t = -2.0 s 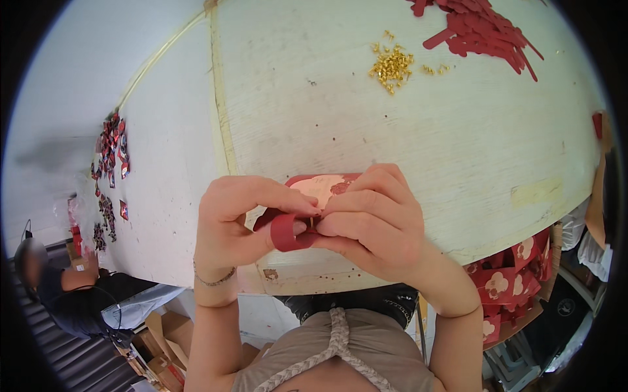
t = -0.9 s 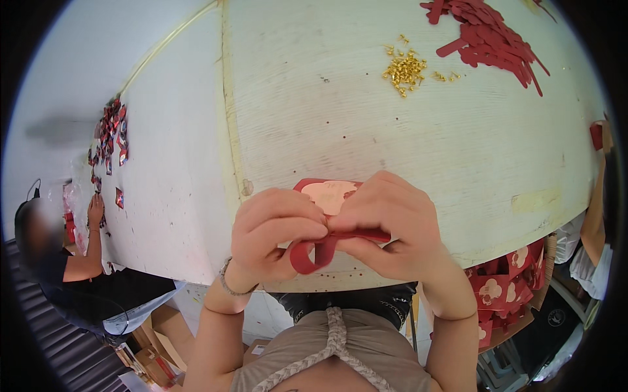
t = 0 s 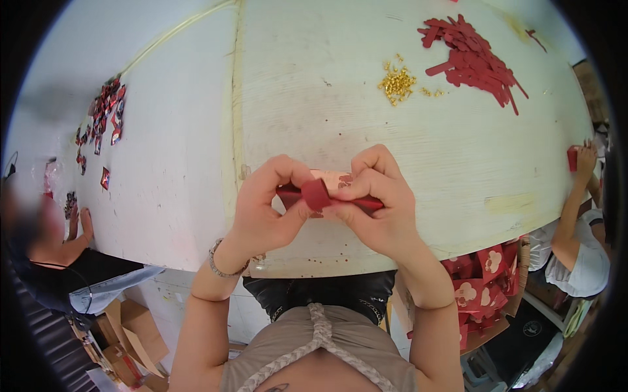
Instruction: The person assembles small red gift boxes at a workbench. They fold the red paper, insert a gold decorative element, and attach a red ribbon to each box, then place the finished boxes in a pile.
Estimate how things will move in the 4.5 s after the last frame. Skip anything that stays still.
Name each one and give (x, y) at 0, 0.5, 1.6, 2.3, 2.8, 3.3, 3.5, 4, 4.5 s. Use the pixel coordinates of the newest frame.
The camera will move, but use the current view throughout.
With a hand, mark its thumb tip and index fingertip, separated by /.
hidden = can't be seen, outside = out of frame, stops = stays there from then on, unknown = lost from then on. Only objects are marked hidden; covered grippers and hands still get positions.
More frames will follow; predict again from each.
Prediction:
red floral gift box: hidden outside outside (320, 177) (328, 199) (323, 209) (322, 222) (321, 237) (334, 158)
dark red ribbon strip: (315, 194) (341, 188) hidden hidden hidden hidden hidden hidden hidden
left hand: (313, 198)/(311, 183) (315, 191)/(303, 152) (366, 161)/(371, 127) (312, 206)/(271, 143) (293, 185)/(295, 175) (294, 175)/(296, 155) (299, 186)/(302, 172) (299, 186)/(302, 184) (326, 195)/(321, 160)
right hand: (329, 207)/(335, 195) (327, 196)/(326, 181) outside (368, 197)/(400, 161) (347, 187)/(352, 179) (339, 167)/(340, 148) (344, 180)/(339, 174) (347, 203)/(339, 204) (327, 202)/(324, 185)

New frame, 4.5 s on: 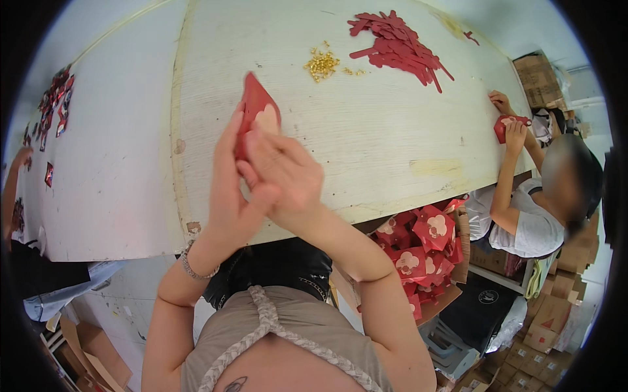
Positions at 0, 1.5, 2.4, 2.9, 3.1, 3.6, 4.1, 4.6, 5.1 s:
red floral gift box: (259, 118) (261, 152) (257, 150) (256, 154) (260, 152) (266, 151) (270, 152) (258, 155) (268, 117)
dark red ribbon strip: (364, 53) (260, 107) (236, 76) (239, 102) (257, 103) (282, 110) (287, 79) (266, 72) (232, 140)
small gold fastener: hidden hidden (259, 126) (255, 134) (258, 132) (266, 138) (266, 131) (255, 138) (244, 145)
left hand: (252, 152)/(247, 118) (243, 119)/(244, 108) (242, 123)/(234, 112) (236, 129)/(234, 116) (240, 132)/(236, 118) (257, 138)/(249, 124) (259, 141)/(251, 129) (227, 111)/(262, 93) (220, 133)/(234, 121)
right hand: (253, 159)/(250, 140) (257, 92)/(252, 79) (271, 140)/(271, 128) (263, 145)/(263, 134) (265, 142)/(265, 131) (275, 149)/(274, 139) (280, 137)/(283, 120) (263, 146)/(267, 132) (261, 161)/(265, 145)

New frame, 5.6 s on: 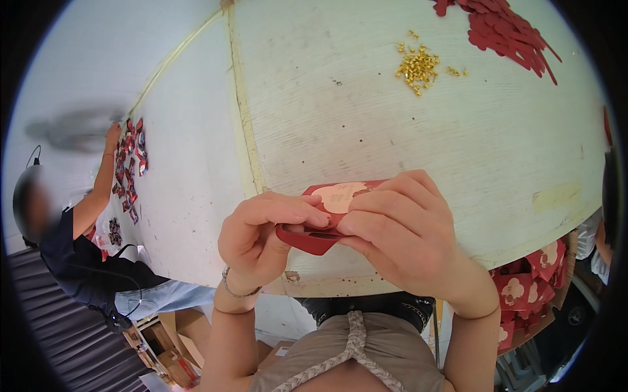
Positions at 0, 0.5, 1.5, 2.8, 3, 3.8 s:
red floral gift box: (339, 204) (342, 205) (353, 237) (351, 221) (327, 216) (511, 325)
dark red ribbon strip: (304, 240) (310, 253) (354, 211) (319, 309) (284, 256) (480, 348)
left hand: (294, 223)/(299, 216) (331, 237)/(333, 214) (346, 228)/(338, 220) (326, 290)/(317, 271) (316, 230)/(292, 171) (366, 241)/(367, 192)
right hand: (355, 239)/(356, 224) (357, 239)/(349, 231) (358, 233)/(358, 224) (349, 290)/(345, 281) (346, 242)/(351, 199) (523, 301)/(539, 299)

